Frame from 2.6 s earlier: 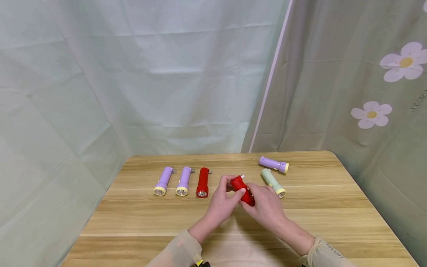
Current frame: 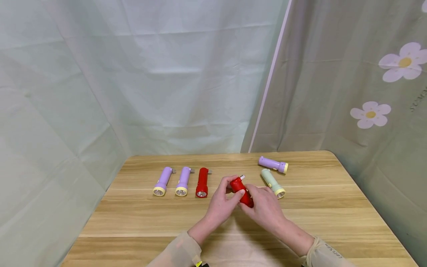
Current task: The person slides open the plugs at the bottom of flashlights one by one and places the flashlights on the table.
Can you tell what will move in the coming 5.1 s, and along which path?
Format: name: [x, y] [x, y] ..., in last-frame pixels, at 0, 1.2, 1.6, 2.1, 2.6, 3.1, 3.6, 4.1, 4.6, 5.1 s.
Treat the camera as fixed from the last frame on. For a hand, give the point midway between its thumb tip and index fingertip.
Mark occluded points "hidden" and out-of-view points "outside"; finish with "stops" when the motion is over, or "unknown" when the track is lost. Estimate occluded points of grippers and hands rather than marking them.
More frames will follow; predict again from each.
red flashlight: [242, 192] [242, 192] [242, 193] [242, 194] [242, 192] [242, 189] [234, 185] [232, 182] [230, 182] [229, 181]
left hand: [234, 184] [233, 184] [233, 184] [233, 182] [229, 184] [219, 199] [213, 209] [212, 214] [212, 216] [213, 219]
right hand: [234, 197] [233, 198] [234, 197] [234, 195] [235, 193] [234, 189] [227, 186] [224, 183] [222, 184] [220, 183]

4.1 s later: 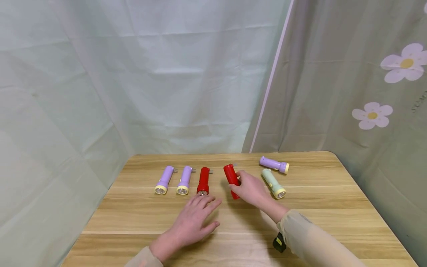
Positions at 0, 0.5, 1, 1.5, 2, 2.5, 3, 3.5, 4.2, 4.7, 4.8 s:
right hand: [225, 183] [223, 183] [221, 182] [220, 181] [221, 180] [222, 179] [223, 178] [230, 174] [262, 176] [270, 179] [270, 179]

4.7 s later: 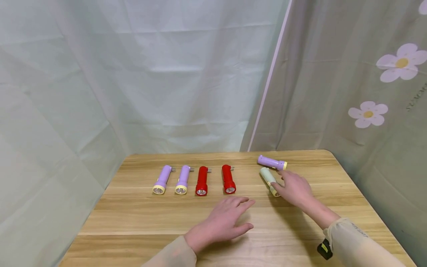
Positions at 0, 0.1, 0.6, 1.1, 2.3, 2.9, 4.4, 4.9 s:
pale green flashlight: [271, 182] [271, 182] [271, 182] [270, 181] [272, 179] [274, 178] [257, 186] [249, 186]
left hand: [247, 214] [250, 214] [257, 217] [256, 217] unknown
right hand: [268, 178] [268, 177] [263, 180] [262, 181] [265, 179] [265, 176] [247, 188] [240, 189]

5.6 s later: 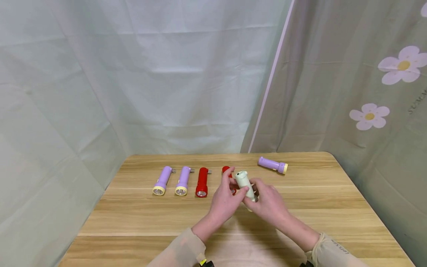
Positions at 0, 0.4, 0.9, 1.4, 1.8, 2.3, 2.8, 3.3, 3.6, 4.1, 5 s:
left hand: [234, 177] [234, 178] [235, 180] [234, 181] [234, 183] [233, 184] stops

